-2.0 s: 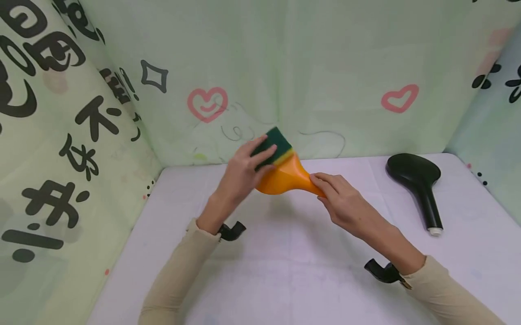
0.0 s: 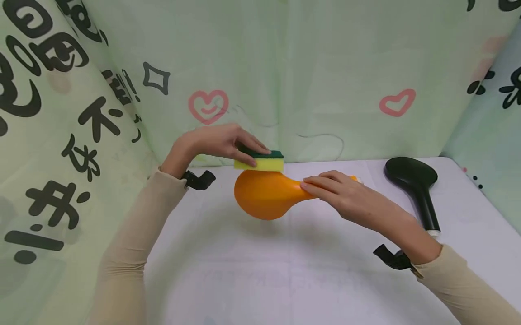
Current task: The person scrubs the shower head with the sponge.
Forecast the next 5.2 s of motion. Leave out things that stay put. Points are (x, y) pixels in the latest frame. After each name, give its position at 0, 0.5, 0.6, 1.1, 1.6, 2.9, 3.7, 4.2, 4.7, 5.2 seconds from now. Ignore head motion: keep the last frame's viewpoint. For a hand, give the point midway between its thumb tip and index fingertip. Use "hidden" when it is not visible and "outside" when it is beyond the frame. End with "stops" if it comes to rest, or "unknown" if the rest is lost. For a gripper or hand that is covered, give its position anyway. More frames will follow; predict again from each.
orange shower head: (282, 193) (294, 174) (299, 165) (307, 149) (297, 126) (310, 128) (296, 122) (299, 165) (284, 184) (293, 173)
green and yellow sponge: (260, 160) (270, 143) (260, 137) hidden hidden (291, 150) (303, 147) (299, 137) (292, 157) (283, 151)
left hand: (269, 164) (275, 149) (268, 143) unknown
right hand: (319, 193) (327, 181) (332, 177) (328, 167) (331, 167) (332, 156) (328, 159) (322, 175) (313, 187) (318, 179)

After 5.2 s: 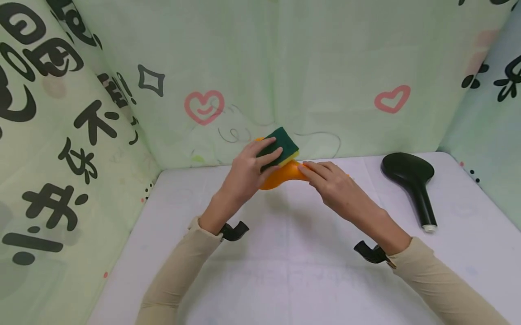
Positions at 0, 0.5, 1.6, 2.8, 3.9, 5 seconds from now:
orange shower head: (288, 172) (295, 149) (258, 168) (238, 185) (234, 187) (228, 186)
green and yellow sponge: (277, 150) (245, 157) (226, 158) (218, 159) (220, 158) (228, 160)
left hand: (285, 158) (255, 166) (240, 165) (232, 167) (233, 165) (241, 168)
right hand: (312, 177) (321, 165) (280, 181) (253, 199) (243, 199) (311, 187)

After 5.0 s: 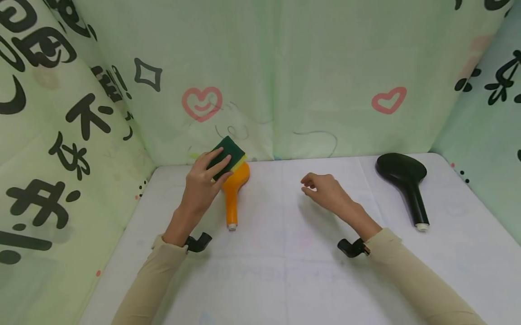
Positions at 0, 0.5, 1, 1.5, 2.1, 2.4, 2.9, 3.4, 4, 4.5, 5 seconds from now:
black shower head: (407, 181) (407, 181) (407, 181) (407, 181) (407, 181) (407, 181) (410, 180) (400, 174) (382, 167) (367, 169) (355, 171)
green and yellow sponge: (226, 158) (244, 157) (265, 155) (293, 153) (316, 147) (323, 145) (323, 145) (324, 146) (315, 146) (309, 146) (310, 146)
left hand: (239, 166) (256, 166) (276, 163) (301, 160) (323, 155) (331, 153) unknown
right hand: (309, 186) (360, 179) (400, 176) (424, 184) (422, 193) (421, 192) (416, 199) (414, 194) (400, 179) (389, 178) (373, 179)

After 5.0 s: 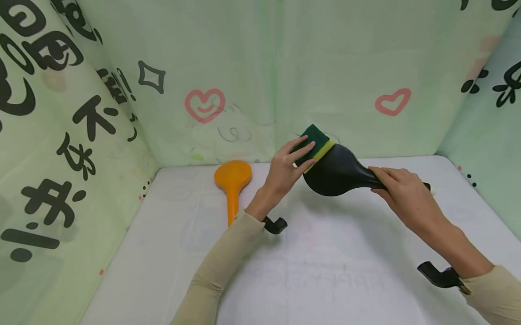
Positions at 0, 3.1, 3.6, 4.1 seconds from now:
black shower head: (353, 174) (333, 171) (322, 175) (333, 162)
green and yellow sponge: (312, 148) (314, 135) (307, 142) (279, 144)
left hand: (322, 154) (324, 142) (313, 150) (284, 138)
right hand: (375, 182) (352, 177) (346, 179) (361, 170)

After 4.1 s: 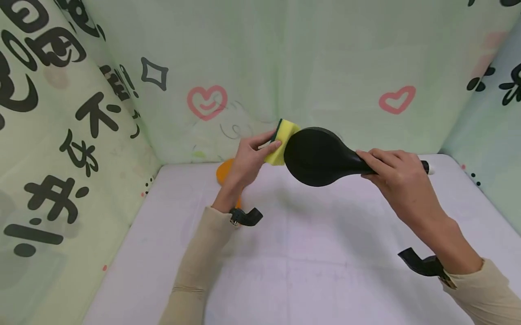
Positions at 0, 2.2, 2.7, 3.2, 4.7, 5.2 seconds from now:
black shower head: (337, 160) (333, 160) (332, 162) (330, 170) (331, 154) (325, 149)
green and yellow sponge: (282, 142) (291, 141) (284, 142) (287, 139) (303, 155) (308, 154)
left hand: (286, 136) (307, 154) (300, 149) (297, 144) (309, 167) unknown
right hand: (365, 168) (354, 174) (358, 177) (356, 182) (351, 169) (352, 170)

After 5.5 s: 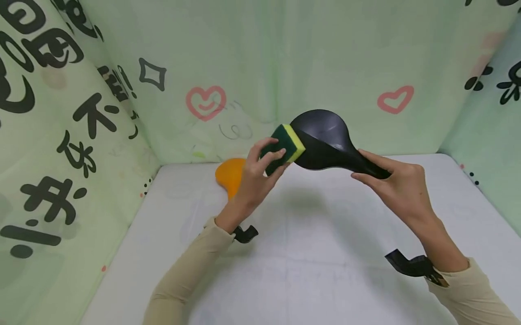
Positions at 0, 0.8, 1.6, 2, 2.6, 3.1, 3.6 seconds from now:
black shower head: (337, 148) (302, 134) (313, 172) (307, 181) (332, 154) (319, 161) (320, 158)
green and yellow sponge: (308, 154) (316, 153) (278, 140) (288, 146) (307, 156) (263, 124) (264, 133)
right hand: (359, 166) (342, 172) (337, 180) (333, 181) (349, 167) (352, 175) (354, 170)

